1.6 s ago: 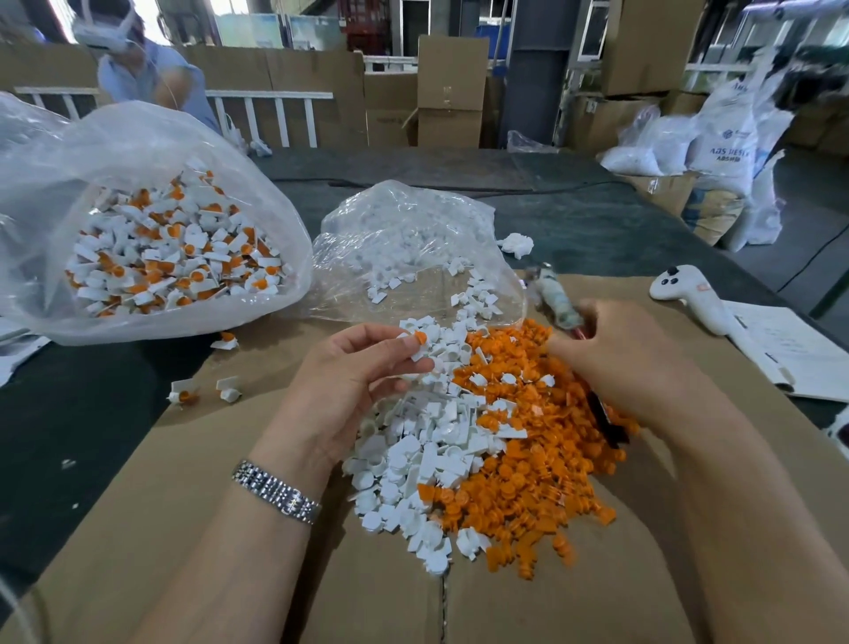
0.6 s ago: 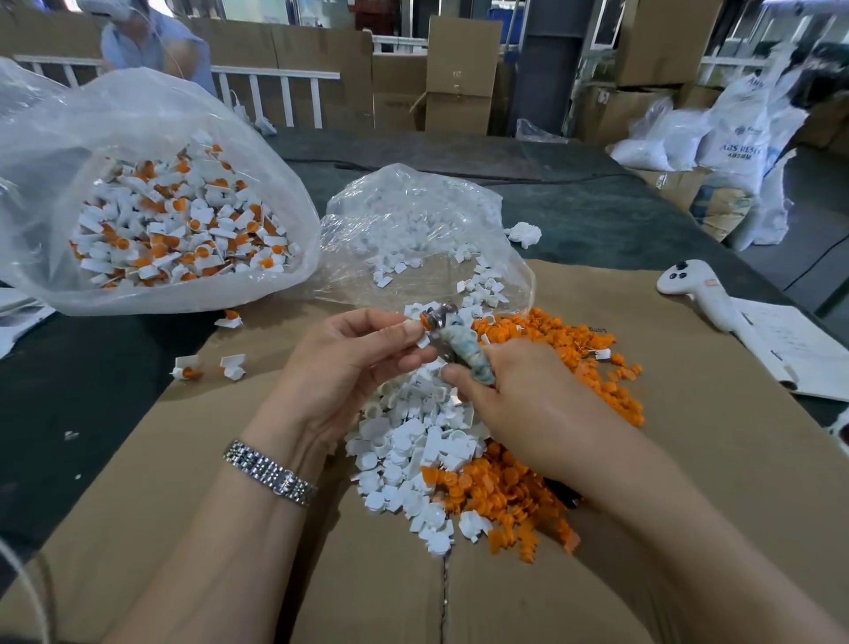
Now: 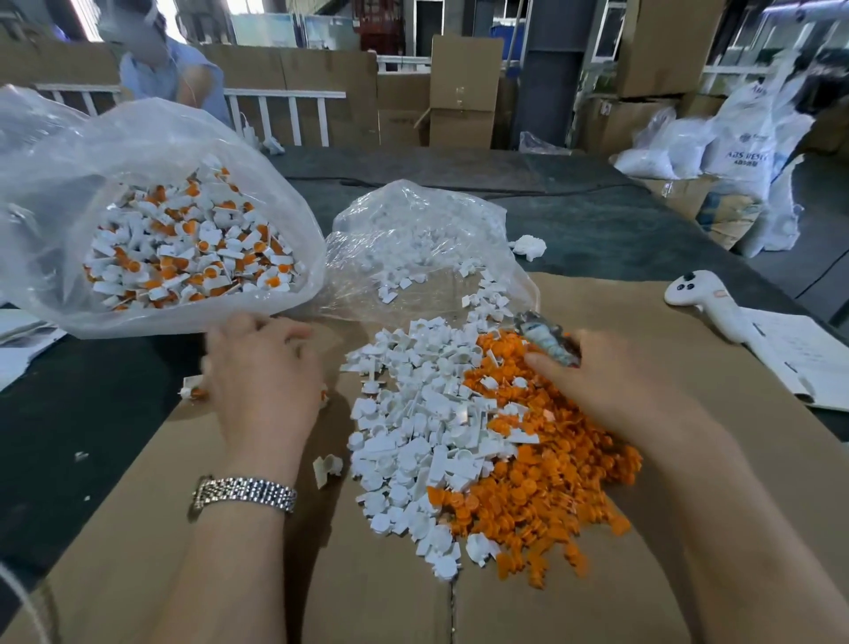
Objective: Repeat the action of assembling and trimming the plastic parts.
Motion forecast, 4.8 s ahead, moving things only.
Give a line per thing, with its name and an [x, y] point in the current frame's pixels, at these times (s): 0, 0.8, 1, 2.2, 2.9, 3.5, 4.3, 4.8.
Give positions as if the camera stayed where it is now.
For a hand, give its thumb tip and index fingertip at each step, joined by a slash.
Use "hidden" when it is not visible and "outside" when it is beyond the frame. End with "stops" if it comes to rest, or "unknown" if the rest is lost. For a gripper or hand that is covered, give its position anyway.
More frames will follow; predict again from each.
cutting pliers with taped handle: [550, 341] [539, 356] [645, 408] [645, 408] [645, 408] [645, 408] [645, 408] [536, 368]
white plastic clip: hidden [385, 345] [405, 352] [455, 357] [452, 356] [453, 355] [461, 356] [440, 348]
orange plastic cap: hidden hidden hidden [469, 345] [467, 350] [465, 354] [458, 359] [446, 344]
left hand: [299, 341]/[300, 329] [383, 342]/[388, 335] [413, 358]/[410, 342] [451, 368]/[456, 342] [455, 363]/[451, 338] [442, 357]/[456, 346] [451, 363]/[447, 362] [441, 347]/[432, 342]
right hand: [518, 351]/[551, 362] [514, 358]/[527, 331] [499, 381]/[487, 373] [479, 343]/[474, 331] [461, 344]/[464, 355] [466, 365]/[464, 339] [453, 370]/[459, 340] [530, 382]/[562, 387]

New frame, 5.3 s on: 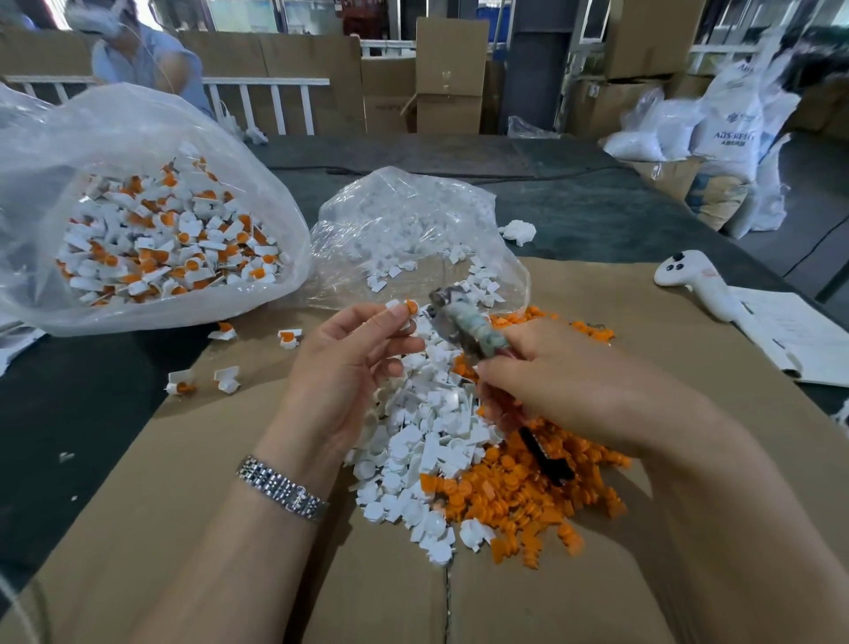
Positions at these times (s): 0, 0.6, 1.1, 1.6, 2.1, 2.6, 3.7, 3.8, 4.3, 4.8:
cutting pliers with taped handle: [478, 329] [443, 346] [523, 308] [525, 343] [648, 389] stops
white plastic clip: [399, 309] [395, 322] [270, 318] [239, 426] stops
orange plastic cap: [411, 308] [405, 321] [281, 323] hidden hidden hidden hidden hidden hidden hidden
white plastic clip: hidden hidden hidden hidden [387, 329] [421, 335] [440, 344] [442, 347] [431, 332] [436, 337]
orange plastic cap: hidden hidden hidden hidden hidden hidden [480, 327] [472, 327] [444, 324] [450, 336]
left hand: [408, 310]/[406, 309] [405, 327]/[399, 333] [269, 324]/[261, 325] [345, 347]/[342, 347] [377, 323]/[381, 311] [413, 342]/[420, 329] [434, 356]/[448, 329] [435, 357]/[450, 330] [425, 342]/[434, 317] [430, 342]/[439, 328]
right hand: [478, 359]/[481, 388] [420, 362]/[454, 399] [495, 318]/[528, 337] [497, 354]/[547, 356] [495, 347]/[479, 338] [492, 334]/[491, 336] [484, 317]/[481, 312] [473, 320]/[473, 315] [442, 331]/[431, 311] [446, 344]/[439, 316]

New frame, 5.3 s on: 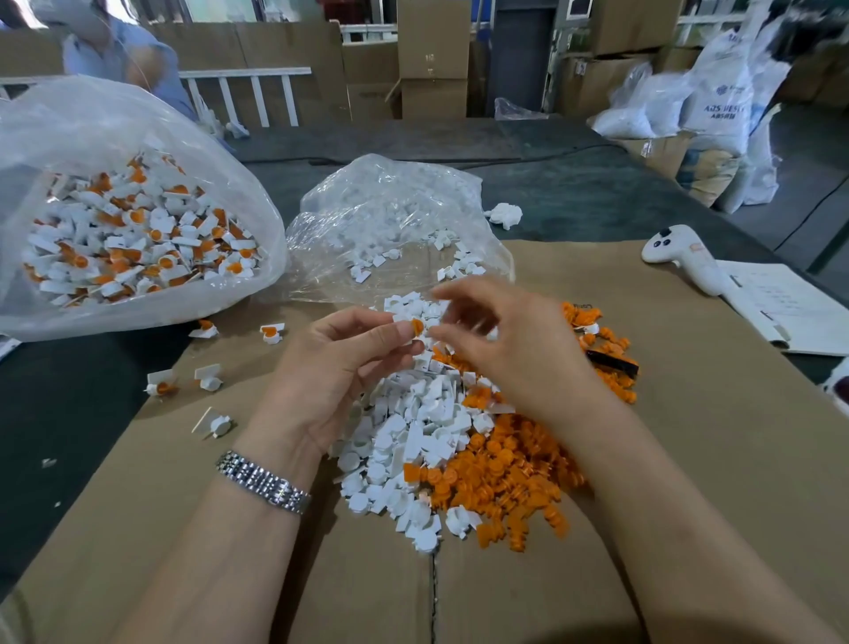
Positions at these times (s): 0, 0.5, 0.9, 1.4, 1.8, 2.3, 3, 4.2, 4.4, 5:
cutting pliers with taped handle: [610, 361] [503, 329] [450, 308] [405, 318] [407, 313] [505, 315] [607, 356] stops
white plastic clip: [413, 329] [398, 320] [376, 301] [364, 302] [358, 304] [204, 349] stops
orange plastic cap: [417, 325] [405, 317] [386, 299] [373, 296] [359, 295] [197, 342] stops
left hand: [411, 334]/[402, 326] [403, 321]/[390, 312] [385, 304]/[379, 297] [380, 308]/[369, 305] [351, 298]/[353, 296] [347, 349]/[357, 340] [353, 323]/[360, 317] [395, 325]/[413, 312] stops
right hand: [431, 326]/[430, 292] [500, 346]/[531, 352] [446, 340]/[463, 369] [398, 341]/[436, 377] [401, 333]/[456, 370] [489, 332]/[535, 333] [456, 345]/[446, 335] [436, 316]/[429, 302] [441, 311]/[426, 298] [425, 333]/[411, 307]

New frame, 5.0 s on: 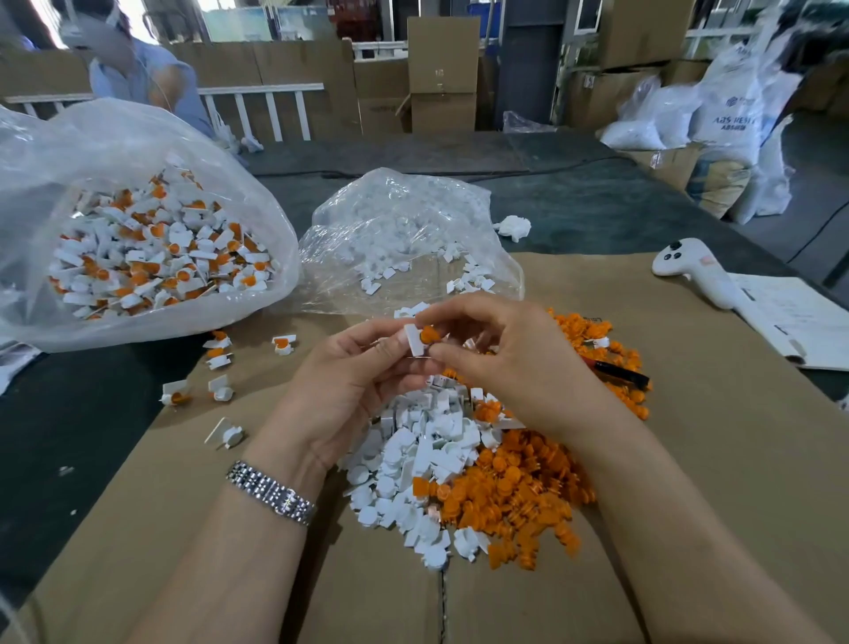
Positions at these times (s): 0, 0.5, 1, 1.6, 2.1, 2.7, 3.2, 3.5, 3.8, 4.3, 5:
cutting pliers with taped handle: [616, 373] [616, 373] [616, 373] [616, 373] [517, 332] [438, 331] [416, 339] [417, 323] [517, 307] [515, 338] [625, 372]
white plastic clip: [414, 340] [416, 337] [420, 343] [414, 343] [401, 331] [387, 315] [383, 320] [352, 312] hidden hidden hidden
orange plastic cap: [430, 335] [429, 337] [429, 343] [423, 346] [409, 331] [401, 315] [393, 317] [359, 311] hidden hidden hidden
left hand: [410, 339]/[425, 329] [416, 337]/[413, 333] [421, 347]/[420, 339] [422, 352]/[416, 341] [410, 334]/[403, 326] [397, 318]/[392, 312] [392, 326]/[387, 322] [344, 312]/[352, 307] [269, 338]/[271, 327] [378, 365]/[366, 368] [388, 358]/[392, 340]
right hand: [435, 346]/[421, 321] [425, 345]/[428, 323] [424, 351]/[424, 325] [440, 333]/[454, 299] [514, 346]/[536, 353] [436, 352]/[483, 382] [408, 356]/[441, 380] [412, 332]/[459, 368] [503, 325]/[545, 322] [492, 351]/[542, 339] [464, 368]/[462, 369]

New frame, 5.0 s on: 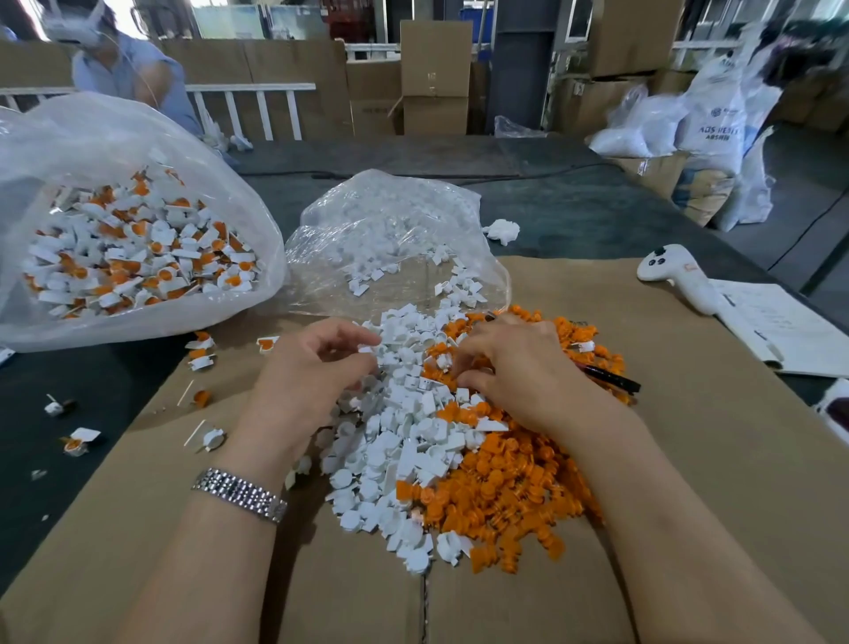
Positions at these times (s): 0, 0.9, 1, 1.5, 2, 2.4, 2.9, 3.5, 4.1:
cutting pliers with taped handle: [608, 377] [608, 377] [608, 377] [608, 377] [608, 377] [608, 377] [608, 377] [499, 290] [411, 342]
white plastic clip: [367, 348] [415, 349] [408, 352] [414, 347] [401, 340] [402, 330] [392, 339] [380, 323] [361, 321]
orange plastic cap: hidden [423, 339] [420, 341] [419, 332] [415, 338] [415, 336] [401, 339] [393, 324] [380, 321]
left hand: [374, 360]/[378, 343] [400, 345]/[419, 331] [395, 339]/[420, 334] [408, 353]/[423, 328] [403, 351]/[405, 334] [403, 346]/[409, 331] [401, 344]/[395, 337] [390, 327]/[382, 322] [379, 325]/[373, 326]
right hand: [450, 371]/[448, 372] [433, 334]/[433, 332] [428, 336]/[428, 336] [423, 335]/[426, 334] [421, 349]/[410, 324] [418, 343]/[412, 322] [455, 328]/[464, 296] [500, 319]/[507, 338] [397, 362]/[435, 401]

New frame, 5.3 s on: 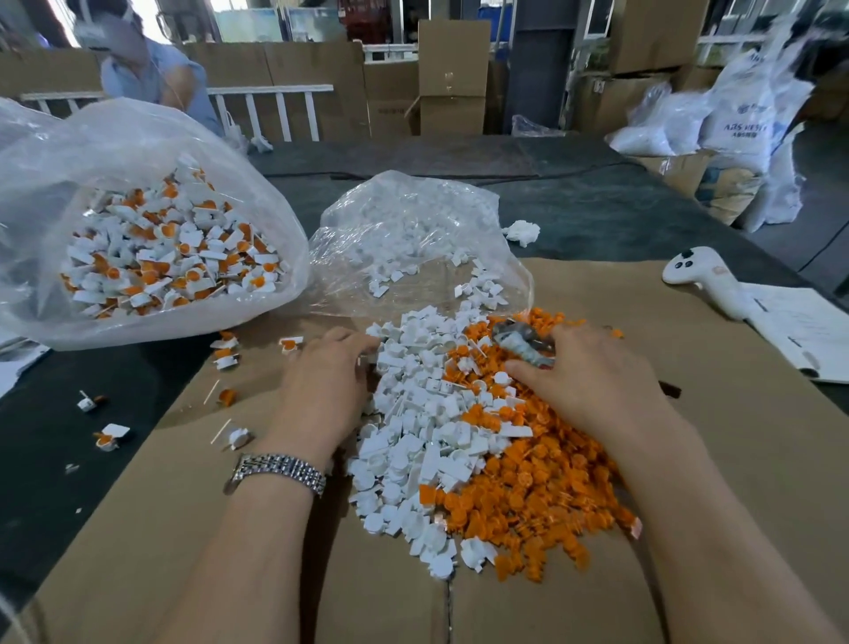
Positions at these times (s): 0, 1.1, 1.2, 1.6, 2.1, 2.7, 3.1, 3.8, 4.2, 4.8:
cutting pliers with taped handle: [524, 344] [634, 388] stops
white plastic clip: hidden [414, 351] [416, 348] [423, 350] [427, 353] [429, 350] [434, 348] [426, 339] [432, 342] [438, 346]
left hand: [352, 362]/[378, 330] [416, 357]/[413, 341] [411, 353]/[413, 344] [421, 371]/[426, 348] [440, 362]/[426, 342] [446, 363]/[443, 331] [435, 358]/[434, 328] [428, 352]/[434, 327] [427, 341]/[433, 338] [439, 351]/[436, 345]
right hand: [498, 360]/[548, 359] [498, 386]/[480, 377] [503, 388]/[480, 379] [503, 375]/[500, 375] [452, 338]/[452, 327] [449, 345]/[447, 334] [451, 337]/[456, 344] [445, 346]/[441, 321] [446, 347]/[448, 329] [447, 349]/[448, 329]

